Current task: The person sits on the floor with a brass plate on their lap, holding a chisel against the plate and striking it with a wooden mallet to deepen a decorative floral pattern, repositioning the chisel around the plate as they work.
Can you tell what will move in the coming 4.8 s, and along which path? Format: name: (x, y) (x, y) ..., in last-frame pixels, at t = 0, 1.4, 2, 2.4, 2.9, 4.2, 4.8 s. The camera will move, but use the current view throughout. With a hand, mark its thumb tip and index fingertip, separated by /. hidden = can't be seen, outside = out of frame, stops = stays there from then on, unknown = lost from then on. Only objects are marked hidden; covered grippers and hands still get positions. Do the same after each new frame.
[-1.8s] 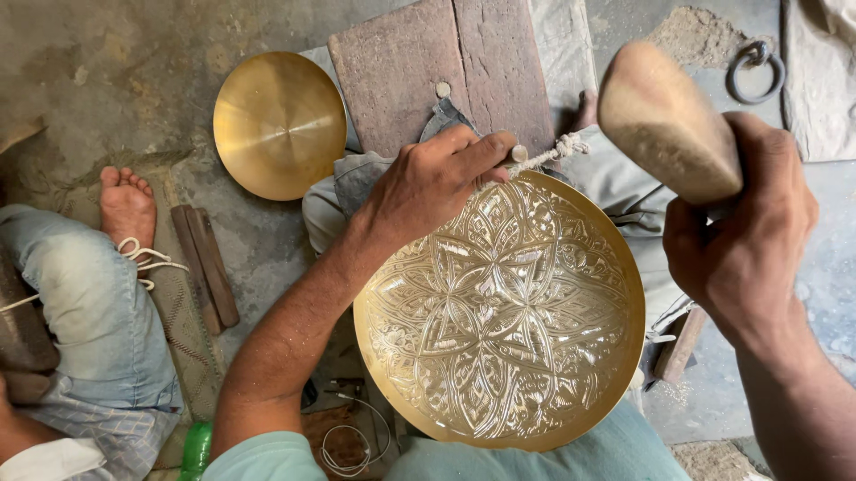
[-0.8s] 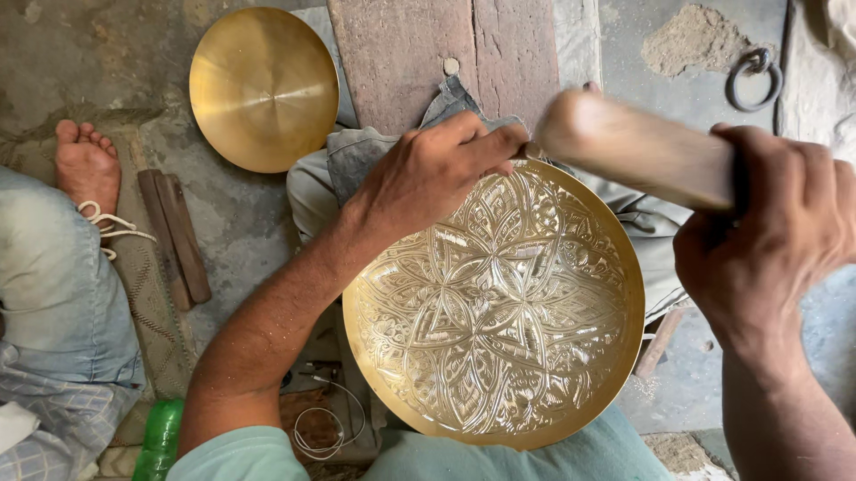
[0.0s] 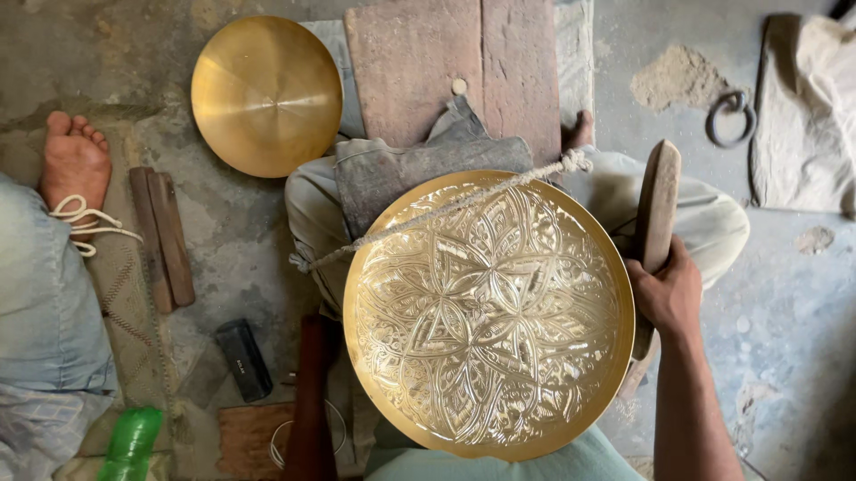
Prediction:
engraved brass plate: (488, 315) (488, 315) (488, 315) (505, 304) (529, 169) (482, 276) (487, 280)
wooden mallet: (654, 247) (665, 208) (641, 224) hidden hidden hidden hidden
knotted white rope: (435, 214) (435, 214) (435, 214) (435, 214) (435, 214) (439, 168) (451, 258)
left hand: (332, 301)/(325, 299) (348, 308)/(340, 274) (349, 272)/(344, 235) (340, 306)/(321, 265) (346, 357)/(312, 336) (336, 255)/(343, 253) (264, 301)/(256, 287)
right hand: (627, 258)/(649, 241) (635, 238)/(651, 234) (633, 263)/(652, 243) (651, 257)/(628, 261) (674, 162)/(651, 176) (531, 124)/(548, 133) (626, 185)/(617, 213)

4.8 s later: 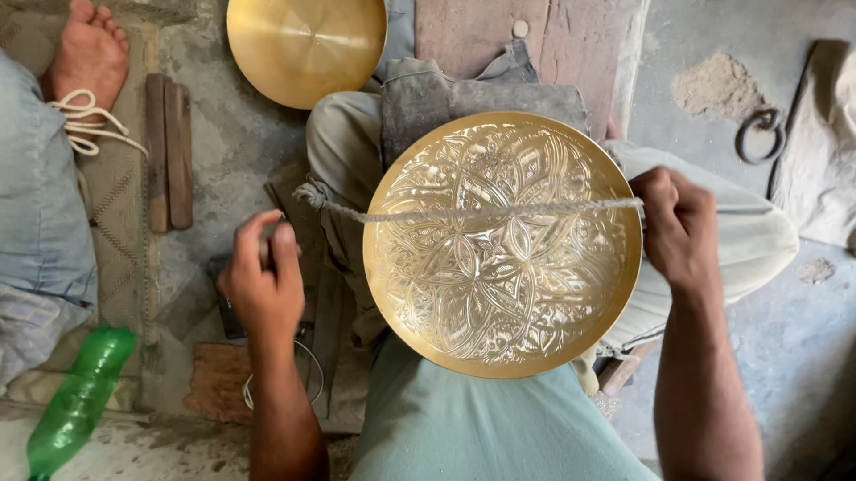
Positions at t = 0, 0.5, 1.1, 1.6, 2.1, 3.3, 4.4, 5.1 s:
engraved brass plate: (502, 244) (505, 245) (497, 250) (497, 250) (490, 247) (478, 252) (493, 359) (483, 335)
wooden mallet: hidden hidden hidden (620, 229) (699, 184) (646, 275) (672, 367) (665, 335)
small metal chisel: hidden (279, 204) (218, 105) (487, 79) (524, 122) (538, 111) hidden (502, 159)
knotted white rope: (475, 212) (471, 203) (398, 198) stops
grey work cloth: (481, 94) (481, 94) (481, 94) (481, 94) (481, 94) (481, 94) hidden (507, 233)
left hand: (282, 225)/(275, 211) (293, 185)/(261, 187) (262, 114)/(248, 107) (520, 119)/(502, 73) (517, 134)/(549, 102) (528, 131)/(548, 103) unknown
right hand: (658, 165)/(639, 196) (675, 201)/(634, 175) (601, 241)/(601, 228) (610, 249)/(622, 238) (687, 218)/(729, 193) (588, 306)/(604, 244) (649, 386)/(626, 365) (615, 377)/(605, 321)

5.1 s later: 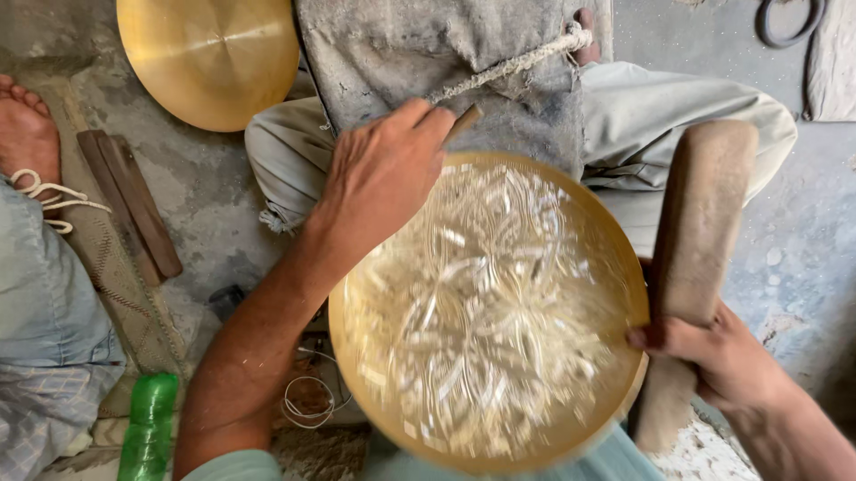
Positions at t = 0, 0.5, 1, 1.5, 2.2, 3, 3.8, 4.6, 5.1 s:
engraved brass plate: (488, 313) (535, 440) (521, 418) (503, 422) (492, 425) (487, 428) (487, 425) (486, 426) (476, 416)
wooden mallet: (689, 281) (744, 393) (734, 376) (715, 363) (690, 336) (682, 228) (641, 264) (609, 258) (612, 298)
small metal chisel: (459, 126) (440, 255) (461, 259) (476, 268) (439, 230) (489, 260) (488, 268) (481, 262) (327, 298)
left hand: (445, 152)/(440, 129) (436, 280)/(423, 260) (460, 285)/(446, 261) (468, 288)/(470, 264) (459, 264)/(433, 242) (485, 294)/(495, 246) (480, 294)/(487, 261) (474, 291)/(481, 258) (360, 309)/(344, 286)
right hand: (635, 340)/(620, 272) (691, 473)/(679, 387) (671, 445)/(653, 369) (647, 439)/(633, 370) (631, 405)/(618, 340) (637, 304)/(652, 256) (644, 299)/(641, 252) (613, 309)/(618, 260) (582, 350)/(577, 308)

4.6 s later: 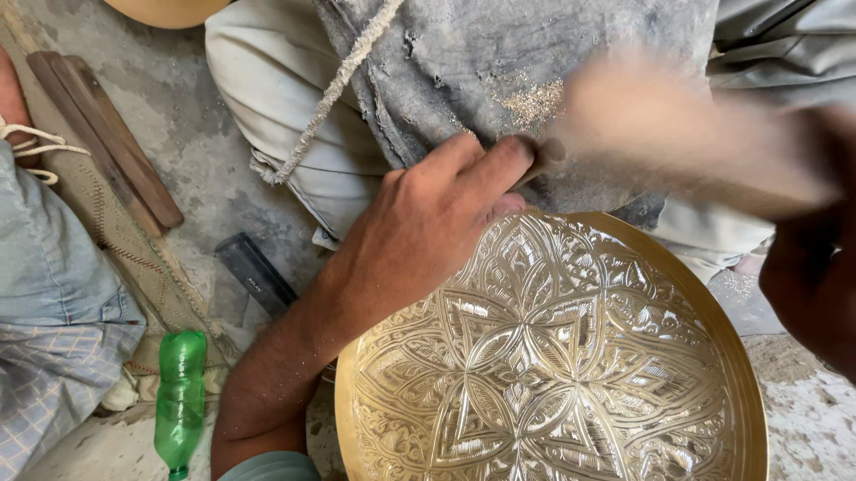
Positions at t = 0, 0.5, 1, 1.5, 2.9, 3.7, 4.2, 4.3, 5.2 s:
engraved brass plate: (548, 387) (532, 375) (565, 335) (575, 177) (567, 265) (571, 260) (566, 261) (566, 260) (565, 238)
wooden mallet: (729, 147) (721, 212) outside (844, 118) outside outside outside outside outside
small metal chisel: (535, 163) (319, 225) (273, 151) (405, 80) outside (609, 8) (599, 13) (594, 16) (584, 10)
left hand: (526, 208)/(536, 155) (366, 238)/(341, 207) (304, 171)/(284, 145) (429, 85)/(420, 63) (608, 48)/outside (600, 48)/outside (587, 52)/(588, 5) (588, 53)/(586, 8) (586, 48)/(581, 2)
right hand: (731, 222)/(747, 147) (674, 284)/(663, 231) (796, 274)/(777, 155) (774, 148)/(733, 108) (852, 83)/outside outside outside outside outside

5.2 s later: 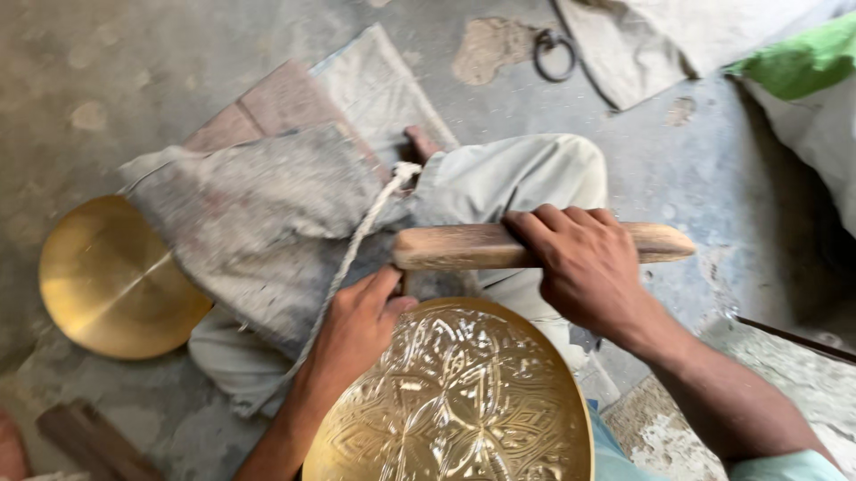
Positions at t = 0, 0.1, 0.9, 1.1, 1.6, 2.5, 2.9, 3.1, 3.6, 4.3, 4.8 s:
engraved brass plate: (448, 414) (447, 408) (453, 425) (457, 426) (461, 430) (458, 400) (445, 397) (445, 401) (444, 401) (449, 393) (442, 391)
wooden mallet: (535, 244) (504, 234) (507, 210) (538, 231) (528, 241) (530, 254) (511, 261) (511, 257) (534, 203) (549, 195) (532, 190)
small metal chisel: (401, 283) (402, 280) (397, 278) (397, 279) (392, 285) (402, 237) (356, 207) (379, 233) (393, 236) stops
left hand: (412, 299)/(398, 281) (414, 301)/(398, 281) (407, 301)/(392, 276) (410, 303)/(388, 285) (403, 305)/(384, 286) (400, 272)/(369, 246) (381, 225)/(351, 222) (382, 248)/(369, 240) (403, 261)/(388, 223) (405, 253)/(392, 230) (400, 251)/(388, 227)
right hand: (541, 245)/(513, 211) (541, 252)/(513, 216) (531, 242)/(510, 202) (539, 232)/(512, 207) (535, 243)/(512, 206) (527, 308)/(512, 268) (517, 310)/(498, 267) (506, 302)/(498, 257) (539, 254)/(538, 203) (544, 197)/(522, 165) (543, 200)/(519, 161)

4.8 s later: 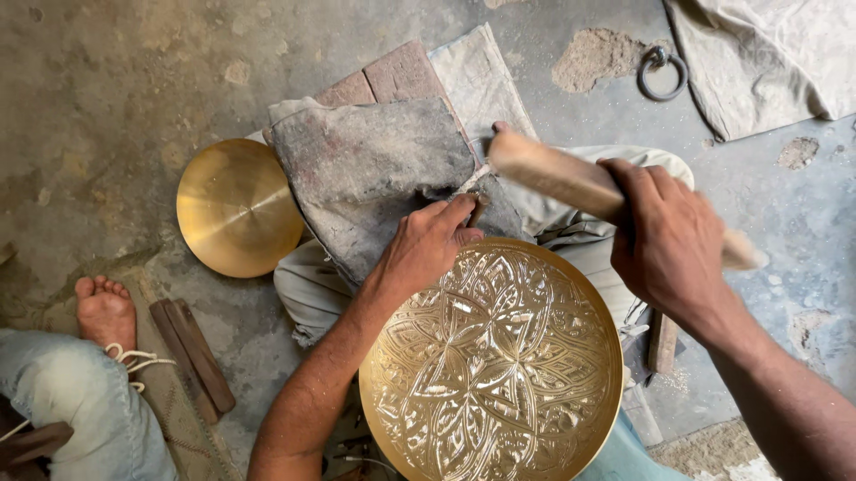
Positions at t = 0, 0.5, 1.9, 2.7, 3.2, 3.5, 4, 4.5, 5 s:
engraved brass plate: (490, 366) (485, 347) (492, 328) (493, 364) (497, 368) (499, 368) stops
wooden mallet: (618, 198) (604, 195) (601, 208) (610, 203) (613, 206) (586, 180) (587, 179) (580, 163) (581, 159)
small metal chisel: (476, 212) (472, 210) (464, 219) (464, 219) (461, 221) (463, 218) (460, 223) stops
left hand: (478, 233)/(472, 208) (478, 232)/(469, 204) (473, 235)/(462, 207) (470, 236)/(458, 212) (468, 238)/(454, 214) (468, 240)/(453, 218) (467, 244)/(452, 220) stops
right hand: (627, 209)/(611, 168) (624, 211)/(607, 166) (603, 217)/(590, 163) (606, 200)/(588, 156) (606, 203)/(592, 164) (599, 213)/(598, 161) (599, 206)/(589, 158) (586, 202)/(576, 156) (589, 200)/(584, 149)

